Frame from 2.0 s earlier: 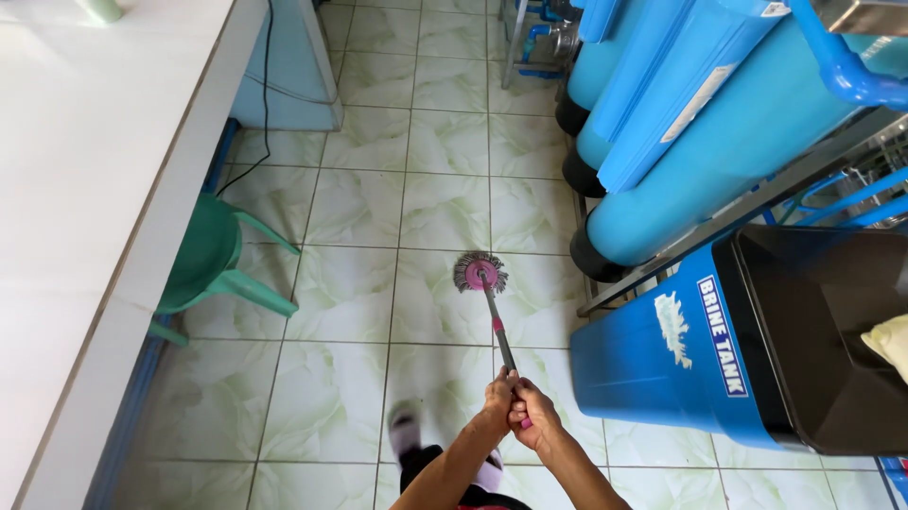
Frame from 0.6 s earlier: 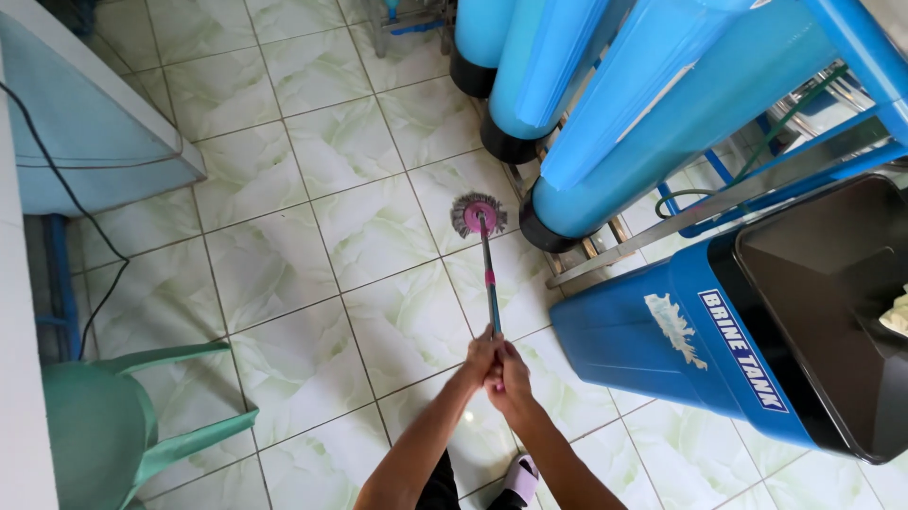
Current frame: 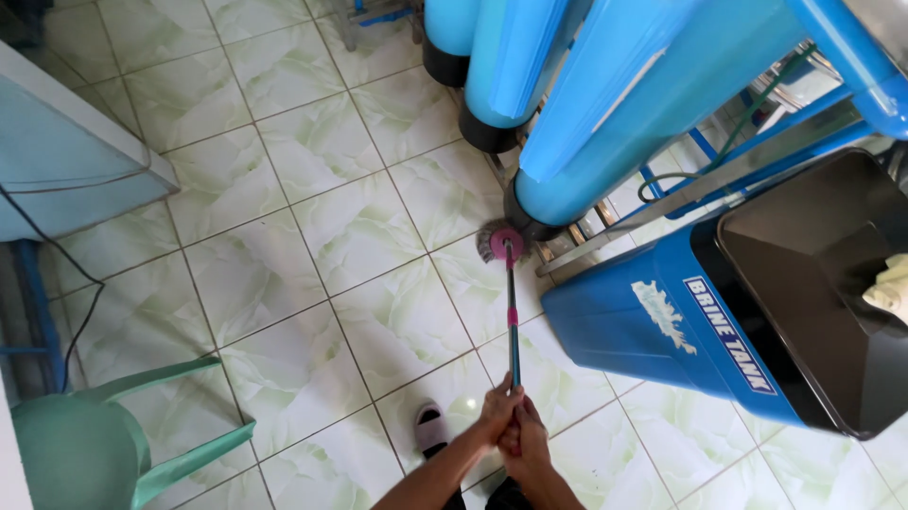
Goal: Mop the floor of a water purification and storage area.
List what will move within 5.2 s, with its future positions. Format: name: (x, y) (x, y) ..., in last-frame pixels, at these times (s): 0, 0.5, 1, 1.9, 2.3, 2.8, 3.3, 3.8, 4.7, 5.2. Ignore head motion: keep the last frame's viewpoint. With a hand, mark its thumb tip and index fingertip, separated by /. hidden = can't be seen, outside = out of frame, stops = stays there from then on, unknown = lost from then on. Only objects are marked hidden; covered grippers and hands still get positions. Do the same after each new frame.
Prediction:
pink and gray spin mop: (512, 316) (527, 319) (564, 404) (568, 425) (545, 419) (504, 421) (456, 395) (441, 416) (336, 416) (261, 344)
left hand: (522, 385)/(512, 371) (531, 389)/(519, 372) (585, 488)/(569, 464) (580, 494)/(566, 471) (568, 488)/(552, 467) (544, 488)/(527, 468) (495, 449)/(481, 435) (495, 464)/(476, 452) (391, 445)/(383, 436) (321, 373)/(316, 370)
right hand: (521, 404)/(517, 391) (531, 407)/(526, 393) (585, 505)/(580, 492) outside/(586, 508) outside/(572, 498) outside/(549, 497) (506, 472)/(498, 466) (508, 485)/(496, 482) (399, 456)/(396, 453) (322, 376)/(319, 375)

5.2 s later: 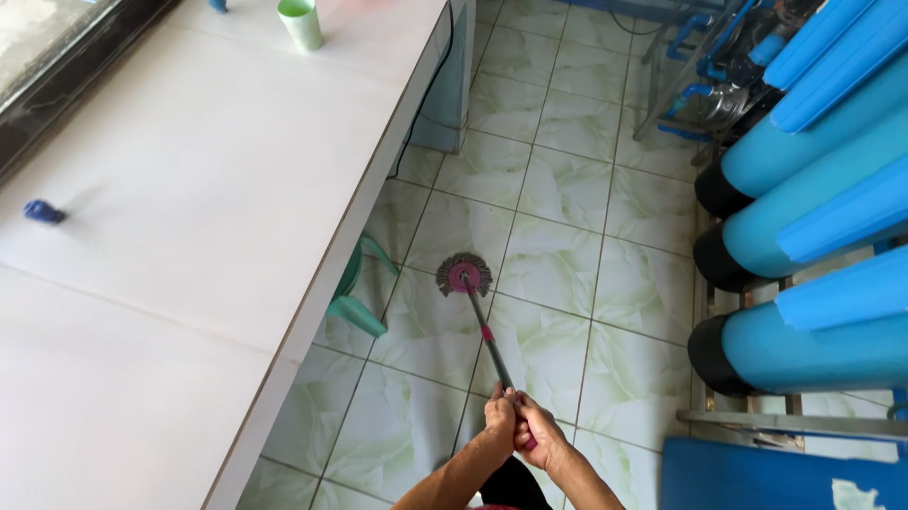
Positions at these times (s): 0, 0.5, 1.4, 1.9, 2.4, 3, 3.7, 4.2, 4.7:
pink and gray spin mop: (487, 333) (487, 255) (479, 185) (534, 189) (530, 154) (552, 162) (509, 200) (453, 149) (453, 150)
left hand: (509, 391)/(500, 384) (510, 302)/(502, 300) (503, 224)/(502, 226) (558, 233)/(547, 235) (541, 192)/(544, 199) (560, 202)/(553, 204) (551, 242)/(537, 243) (481, 187)/(474, 190) (483, 183)/(478, 188)
right hand: (516, 396)/(514, 393) (517, 304)/(516, 302) (507, 220)/(506, 223) (566, 231)/(560, 229) (550, 184)/(548, 183) (566, 193)/(563, 194) (564, 232)/(554, 230) (492, 162)/(485, 165) (498, 167)/(492, 169)

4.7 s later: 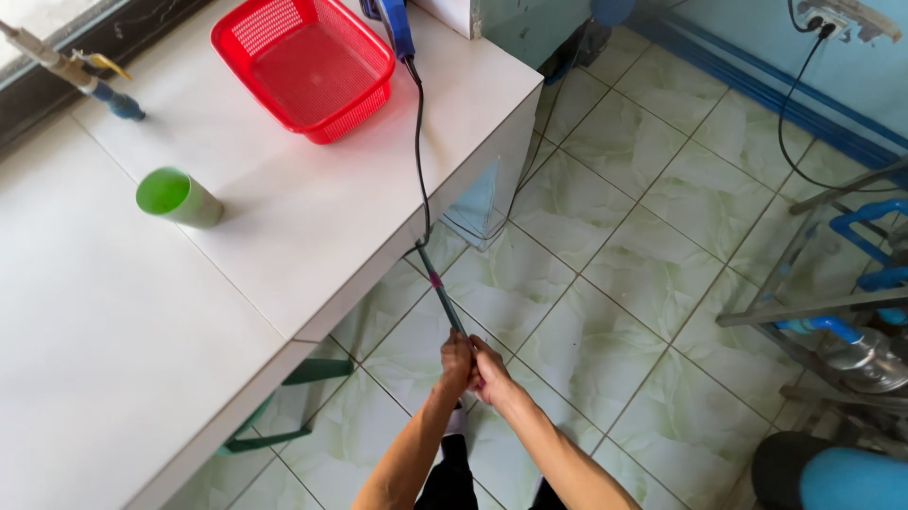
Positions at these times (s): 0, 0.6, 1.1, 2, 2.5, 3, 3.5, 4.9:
pink and gray spin mop: (436, 282) (499, 364) (449, 268) (445, 306) (396, 297) (424, 303) (448, 307) (542, 272)
left hand: (461, 333)/(457, 329) (564, 431)/(545, 420) (488, 316)/(476, 310) (509, 340)/(491, 338) (451, 344)/(440, 334) (464, 362)/(455, 349) (485, 365)/(480, 358) (542, 326)/(540, 323)
right hand: (470, 344)/(467, 335) (585, 447)/(571, 429) (497, 318)/(488, 316) (522, 347)/(512, 339) (460, 350)/(455, 346) (471, 368)/(466, 364) (489, 378)/(484, 374) (544, 334)/(542, 326)

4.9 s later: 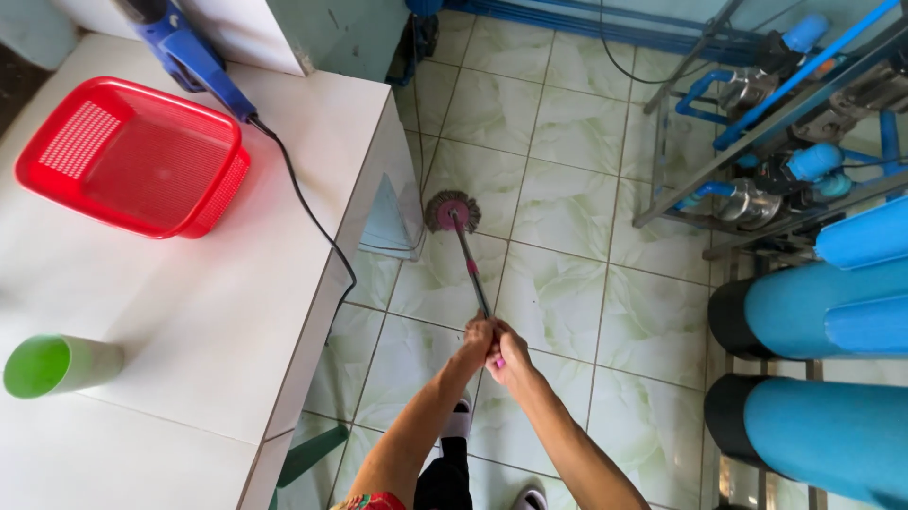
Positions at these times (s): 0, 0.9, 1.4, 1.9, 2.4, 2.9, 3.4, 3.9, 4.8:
pink and gray spin mop: (471, 268) (483, 443) (479, 423) (484, 290) (502, 303) (606, 329) (624, 362) (638, 350) (714, 278)
left hand: (492, 316)/(490, 314) outside/(498, 500) (492, 500)/(480, 477) (488, 351)/(483, 340) (520, 375)/(516, 368) (602, 395)/(602, 401) (588, 420)/(583, 421) (606, 398)/(596, 403) (688, 314)/(679, 315)
right hand: (496, 325)/(492, 319) outside outside/(490, 506) (491, 358)/(491, 350) (531, 388)/(527, 377) (606, 410)/(601, 408) (595, 430)/(591, 428) (608, 405)/(605, 399) (687, 326)/(686, 329)

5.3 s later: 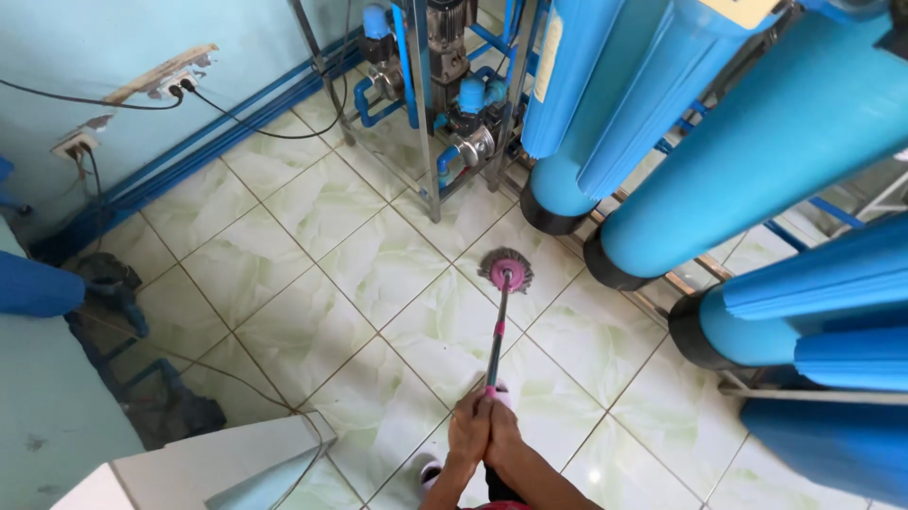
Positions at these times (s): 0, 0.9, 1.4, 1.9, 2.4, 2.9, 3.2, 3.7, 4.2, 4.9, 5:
pink and gray spin mop: (499, 329) (548, 281) (542, 310) (563, 295) (564, 302) (560, 323) (566, 301) (564, 322) (558, 273) (535, 310) (541, 293)
left hand: (488, 393)/(489, 388) (540, 320)/(539, 322) (530, 352)/(532, 351) (540, 339)/(545, 339) (543, 344)/(545, 346) (551, 378)/(556, 374) (545, 356)/(541, 351) (557, 379)/(570, 397) (551, 333)/(548, 346) (547, 370)/(541, 370) (549, 363)/(542, 357)
right hand: (497, 396)/(483, 398) (541, 333)/(530, 328) (527, 361)/(515, 361) (545, 349)/(534, 350) (541, 349)/(533, 351) (544, 382)/(532, 384) (549, 357)/(538, 360) (554, 400)/(546, 394) (548, 339)/(539, 336) (541, 391)/(536, 378) (543, 381)/(539, 368)

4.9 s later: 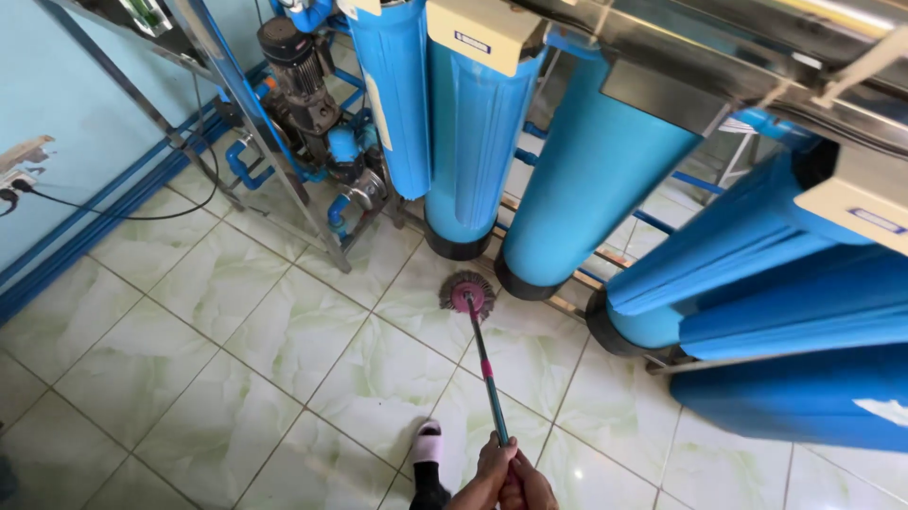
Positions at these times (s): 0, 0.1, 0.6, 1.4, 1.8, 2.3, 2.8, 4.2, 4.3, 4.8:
pink and gray spin mop: (487, 370) (488, 351) (482, 348) (454, 320) (452, 315) (433, 346) (405, 288) (441, 345) (441, 357) (431, 432)
left hand: (513, 433)/(508, 432) (513, 424)/(505, 418) (501, 414)/(487, 397) (483, 378)/(473, 367) (474, 372)/(467, 361) (472, 406)/(456, 397) (436, 333)/(443, 335) (475, 405)/(467, 393) (482, 421)/(472, 408) (507, 469)/(487, 462)
right hand: (512, 457)/(505, 443) (513, 445)/(505, 431) (501, 425)/(490, 423) (483, 388)/(475, 382) (474, 378)/(466, 376) (475, 413)/(464, 406) (439, 329)/(440, 342) (477, 408)/(472, 398) (487, 427)/(482, 414) (513, 478)/(507, 474)

